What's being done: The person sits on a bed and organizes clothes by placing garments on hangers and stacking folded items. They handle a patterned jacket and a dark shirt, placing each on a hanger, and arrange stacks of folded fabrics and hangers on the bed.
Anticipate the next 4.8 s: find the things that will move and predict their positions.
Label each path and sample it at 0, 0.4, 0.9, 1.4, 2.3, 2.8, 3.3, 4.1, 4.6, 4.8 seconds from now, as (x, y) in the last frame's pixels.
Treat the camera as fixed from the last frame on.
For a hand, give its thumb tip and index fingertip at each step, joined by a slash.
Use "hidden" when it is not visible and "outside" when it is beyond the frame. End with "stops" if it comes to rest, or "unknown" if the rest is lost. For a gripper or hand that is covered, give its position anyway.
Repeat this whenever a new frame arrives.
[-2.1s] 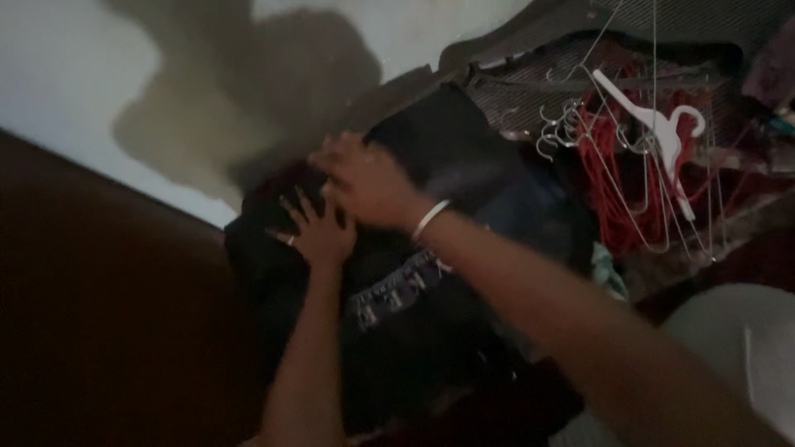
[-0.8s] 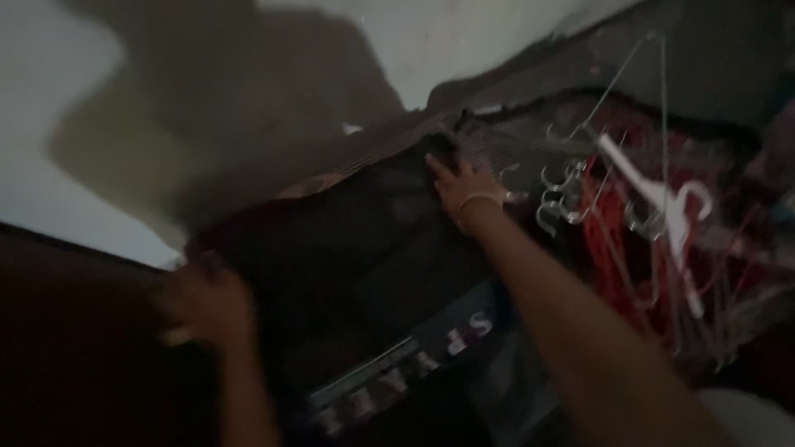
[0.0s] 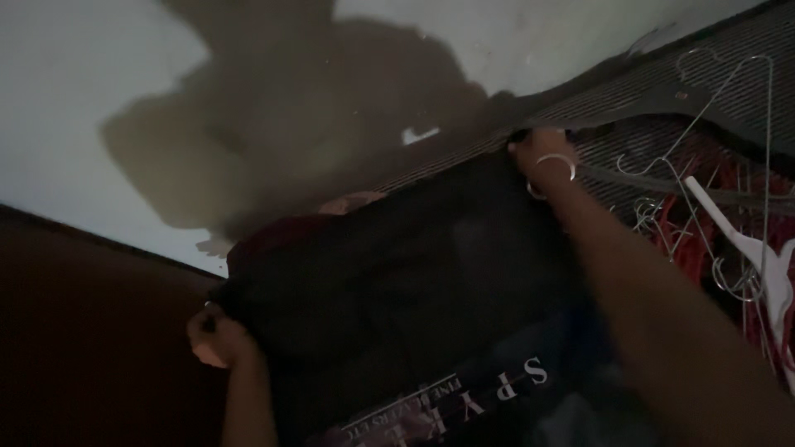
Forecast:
black garment cover with lettering: (416, 335) (415, 326) (439, 311) stops
white plastic hanger: (764, 255) (764, 255) (764, 255) (764, 255) (764, 255) (764, 255) (764, 255) (722, 283) (778, 238) outside
left hand: (211, 307)/(214, 312) (215, 294)/(211, 299) (296, 357)/(256, 339) (318, 334)/(282, 306) outside outside (720, 258)/(723, 241) (680, 257)/(678, 220) (717, 182)/(725, 169) (738, 172)/(753, 166)
right hand: (512, 149)/(526, 149) (486, 202)/(491, 165) (524, 303)/(522, 252) (765, 302)/outside outside outside outside outside outside outside

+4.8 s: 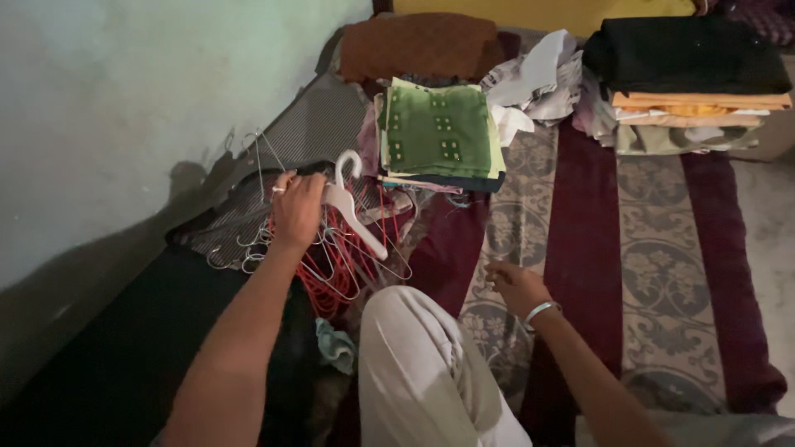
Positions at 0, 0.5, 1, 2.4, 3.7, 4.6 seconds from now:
white plastic hanger: (339, 197) (450, 181) (599, 191) (570, 228) (539, 230) (566, 260)
small white patterned jacket: (534, 78) (534, 78) (534, 78) (602, 67) (632, 231) (592, 282)
left hand: (314, 187)/(317, 181) (415, 181)/(415, 166) (574, 225)/(558, 215) (547, 235)/(541, 224) (529, 248)/(529, 257) (536, 280)/(533, 278)
right hand: (497, 278)/(489, 266) (555, 225)/(518, 227) (613, 246)/(615, 232) (605, 125)/(604, 123) (581, 294)/(586, 268) (657, 296)/(651, 295)

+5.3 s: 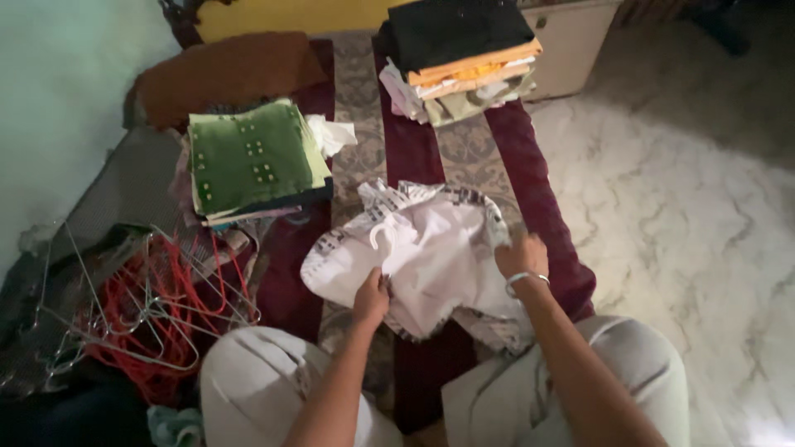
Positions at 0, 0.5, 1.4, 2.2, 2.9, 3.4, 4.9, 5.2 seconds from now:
white plastic hanger: (395, 257) (406, 227) (431, 209) (484, 224) (501, 213) (511, 191) (414, 205) (414, 205)
small white patterned jacket: (422, 263) (427, 251) (441, 257) (444, 267) (452, 264) (451, 257) (423, 282) (424, 282)
left hand: (386, 276)/(383, 277) (388, 252)/(385, 243) (414, 235)/(415, 218) (401, 224)/(409, 196) (388, 208)/(386, 205) (412, 227)/(406, 211) (408, 309)/(407, 293) (407, 313)/(403, 293)
right hand: (507, 245)/(517, 226) (507, 204)/(506, 185) (504, 226)/(503, 201) (526, 248)/(526, 227) (528, 241)/(537, 218) (527, 221)/(533, 202) (435, 309)/(443, 301) (430, 311)/(436, 290)

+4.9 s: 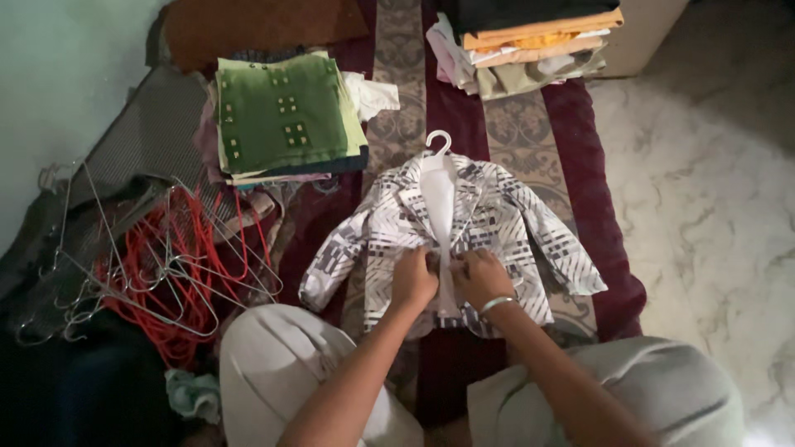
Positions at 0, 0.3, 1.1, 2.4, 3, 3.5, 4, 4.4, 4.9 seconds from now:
small white patterned jacket: (445, 242) (446, 242) (455, 247) (460, 243) (463, 244) (463, 241) (461, 248) (459, 245) (461, 239)
left hand: (427, 268)/(426, 252) (425, 272)/(423, 251) (447, 255)/(448, 250) (458, 257)/(455, 249) (450, 257)/(455, 239) (458, 251)/(455, 243) (475, 300)/(458, 271) (473, 286)/(475, 277) (453, 289)/(458, 275)
right hand: (455, 271)/(464, 263) (449, 272)/(458, 251) (473, 264)/(473, 255) (464, 254)/(469, 246) (477, 247)/(472, 251) (461, 270)/(485, 252) (495, 266)/(501, 264) (483, 275)/(483, 260) (483, 269)/(490, 248)

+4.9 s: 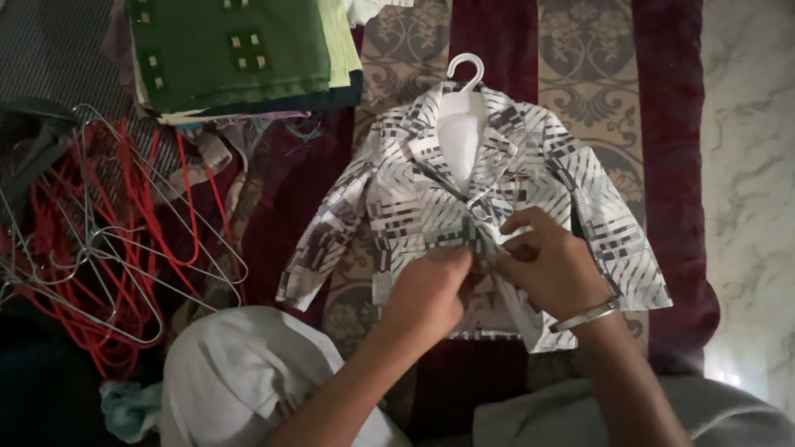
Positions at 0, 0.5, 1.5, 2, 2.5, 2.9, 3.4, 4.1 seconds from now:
left hand: (453, 283)/(462, 267) (472, 285)/(476, 273) (462, 264)/(449, 245) (441, 260)/(431, 246) (450, 260)/(440, 239) (449, 283)/(461, 233) (403, 218)/(386, 188) (386, 262)/(382, 211)
right hand: (496, 262)/(508, 231) (493, 267)/(496, 230) (461, 276)/(478, 254) (455, 288)/(470, 259) (472, 264)/(472, 262) (472, 252)/(473, 259) (544, 209)/(564, 180) (630, 194)/(620, 160)

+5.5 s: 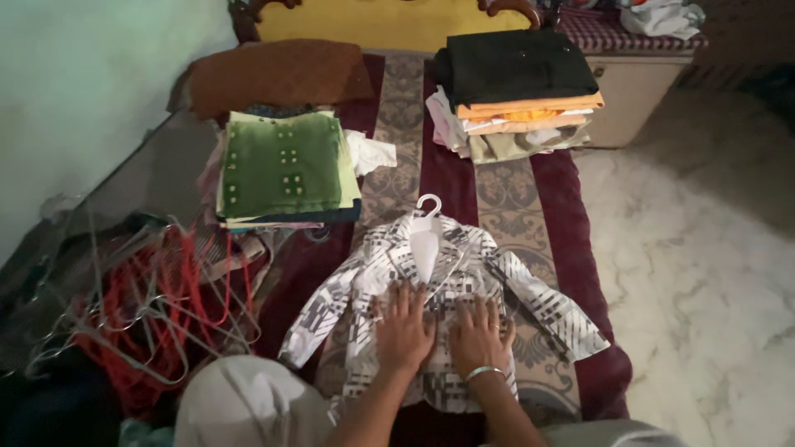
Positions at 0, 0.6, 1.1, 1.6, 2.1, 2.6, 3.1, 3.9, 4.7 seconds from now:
white plastic hanger: (426, 223) (426, 223) (421, 217) (442, 235) (406, 278) (246, 205) outside outside outside
small white patterned jacket: (437, 304) (434, 317) (435, 308) (454, 323) (441, 324) (351, 283) (176, 278) outside outside
left hand: (432, 316)/(420, 282) (432, 322)/(418, 287) (446, 325)/(427, 295) (423, 241)/(411, 190) (444, 254)/(427, 192) (328, 185)/(316, 176) (106, 165)/(157, 157) outside outside
right hand: (454, 326)/(462, 300) (443, 239)/(458, 221) (446, 229)/(447, 208) (475, 193)/(478, 181) (475, 182)/(469, 183) (373, 166)/(376, 125) (190, 250)/(153, 148) outside outside

